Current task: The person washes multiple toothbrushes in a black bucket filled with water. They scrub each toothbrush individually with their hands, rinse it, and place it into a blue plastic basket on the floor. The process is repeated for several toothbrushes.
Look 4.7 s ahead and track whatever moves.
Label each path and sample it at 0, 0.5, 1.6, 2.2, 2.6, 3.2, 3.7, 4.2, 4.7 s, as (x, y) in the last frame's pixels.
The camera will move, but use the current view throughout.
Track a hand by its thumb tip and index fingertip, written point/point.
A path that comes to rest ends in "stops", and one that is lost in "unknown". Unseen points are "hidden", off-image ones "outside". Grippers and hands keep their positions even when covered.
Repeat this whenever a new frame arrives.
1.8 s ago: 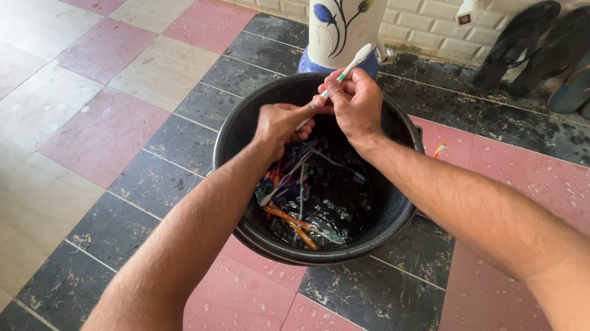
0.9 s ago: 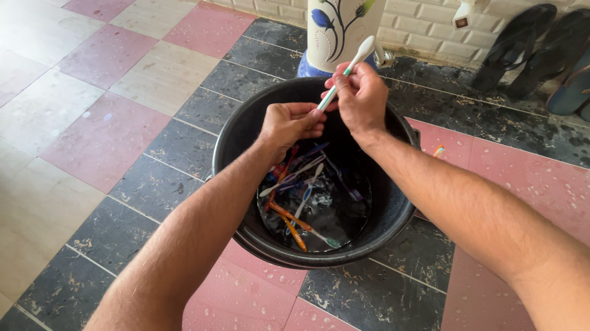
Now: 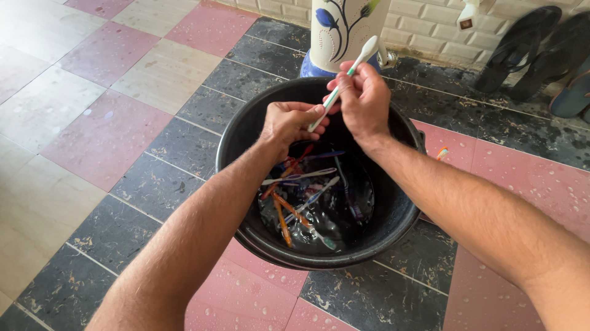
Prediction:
white and green toothbrush: (343, 85) (346, 83) (338, 83) (330, 94) (313, 155) (330, 170) (305, 144) (335, 80) (344, 95)
left hand: (322, 106)/(322, 112) (328, 117)/(334, 111) (313, 103)/(314, 122) (329, 124)/(334, 125) (291, 182)/(291, 171) (302, 155)/(297, 150) (306, 90)/(300, 89) (323, 99)/(331, 109) (332, 111)/(336, 131)
right hand: (341, 74)/(341, 69) (347, 73)/(344, 66) (329, 80)/(330, 74) (325, 89)/(323, 82) (321, 164)/(315, 140) (328, 182)/(327, 175) (293, 138)/(301, 138) (334, 78)/(330, 63) (358, 61)/(344, 82)

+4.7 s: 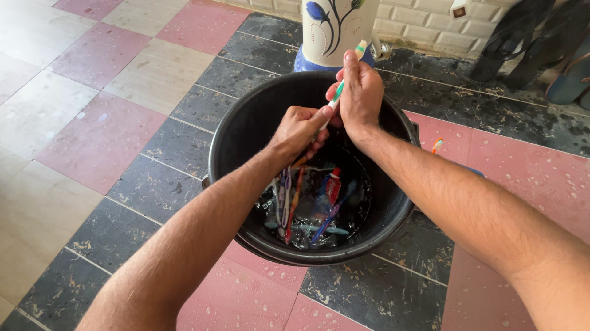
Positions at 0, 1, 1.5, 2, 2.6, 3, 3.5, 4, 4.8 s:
white and green toothbrush: (339, 90) (343, 92) (332, 99) (337, 186) (343, 167) (311, 139) (329, 74) (339, 74) (329, 79)
left hand: (328, 107)/(333, 127) (336, 113)/(324, 127) (333, 125)/(322, 132) (286, 170)/(284, 162) (298, 145)/(294, 138) (292, 98)/(288, 95) (318, 117)/(327, 119) (326, 122)/(323, 118) (321, 105)/(307, 117)
right hand: (352, 55)/(339, 77) (349, 58)/(337, 76) (323, 65)/(320, 87) (322, 189)/(324, 186) (324, 170)/(330, 166) (303, 124)/(309, 122) (325, 64)/(329, 54) (341, 60)/(333, 53) (327, 64)/(327, 68)

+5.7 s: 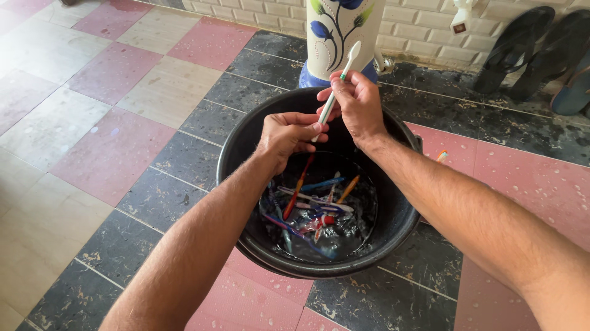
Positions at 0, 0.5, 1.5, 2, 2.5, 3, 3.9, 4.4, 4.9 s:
white and green toothbrush: (336, 91) (335, 102) (334, 116) (323, 187) (338, 196) (339, 182) (323, 114) (347, 97) (341, 97)
left hand: (319, 126)/(320, 121) (330, 121)/(322, 127) (341, 139)/(327, 143) (300, 195)/(298, 191) (296, 182)/(289, 181) (290, 183)/(287, 186) (313, 139)/(320, 146) (326, 143)/(329, 138) (329, 141)/(328, 144)
right hand: (335, 80)/(330, 79) (345, 75)/(333, 82) (332, 78)/(324, 107) (322, 188)/(319, 184) (330, 200)/(330, 196) (340, 186)/(337, 183) (321, 100)/(325, 79) (356, 74)/(346, 75) (337, 73)/(341, 88)

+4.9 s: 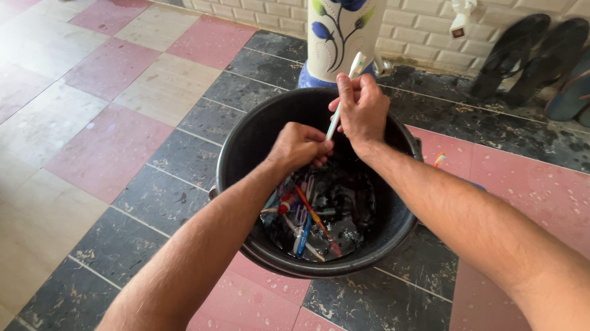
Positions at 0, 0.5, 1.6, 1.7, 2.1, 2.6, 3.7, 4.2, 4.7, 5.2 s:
white and green toothbrush: (343, 99) (338, 99) (299, 130) (302, 133) (321, 178) (335, 193) (304, 168) (330, 181) (330, 189) (324, 187)
left hand: (330, 143)/(329, 146) (322, 120)/(315, 148) (304, 132)/(303, 144) (299, 133)/(298, 145) (294, 135)/(297, 141) (303, 134)/(303, 131) (306, 152)/(300, 142) (295, 175)/(294, 169) (292, 200)/(294, 199) (285, 196)/(289, 195)
right hand: (340, 76)/(343, 91) (341, 81)/(339, 86) (292, 120)/(292, 113) (295, 120)/(297, 118) (312, 173)/(316, 146) (322, 193)/(323, 184) (305, 144)/(306, 138) (327, 195)/(327, 188) (331, 202)/(328, 198) (315, 186)/(310, 185)

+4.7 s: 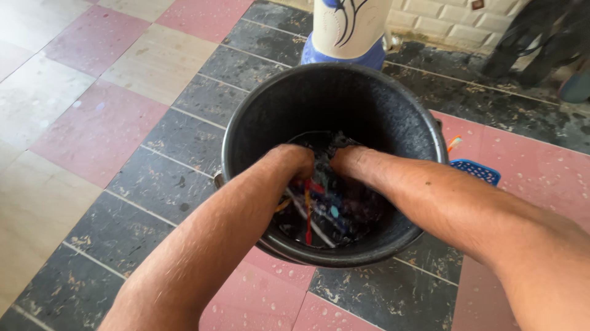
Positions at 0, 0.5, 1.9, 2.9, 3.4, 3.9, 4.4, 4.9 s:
white and green toothbrush: (343, 170) (338, 169) (333, 127) (338, 130) (350, 123) (355, 165) (334, 147) (326, 102)
left hand: (304, 182)/(306, 181) (296, 177)/(300, 176) (319, 113)/(303, 124) (317, 113)/(316, 127) (313, 104)/(312, 120) (313, 153)/(305, 145) (305, 160)/(301, 149) (328, 128)/(324, 132)
right hand: (345, 184)/(341, 180) (329, 168)/(323, 166) (334, 132)/(328, 131) (335, 133)/(330, 133) (334, 124)/(332, 128) (342, 180)/(340, 178) (329, 145)/(326, 136) (324, 95)/(328, 83)

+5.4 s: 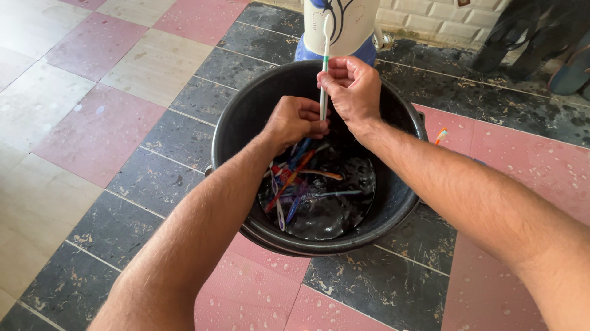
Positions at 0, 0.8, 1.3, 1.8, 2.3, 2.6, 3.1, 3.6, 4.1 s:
white and green toothbrush: (325, 70) (326, 72) (309, 94) (330, 174) (325, 127) (322, 99) (331, 96) (318, 112) (311, 158)
left hand: (326, 125)/(327, 115) (319, 125)/(325, 114) (321, 138)/(315, 133) (295, 189)/(289, 182) (321, 159)/(319, 151) (321, 115)/(329, 126) (327, 125)/(334, 125) (311, 137)/(312, 137) (292, 102)/(292, 98)
right hand: (320, 73)/(326, 65) (328, 70)/(321, 62) (311, 90)/(307, 83) (338, 173)/(339, 167) (317, 123)/(323, 119) (323, 91)/(317, 95) (329, 71)/(322, 75) (313, 91)/(318, 93) (308, 158)/(302, 149)

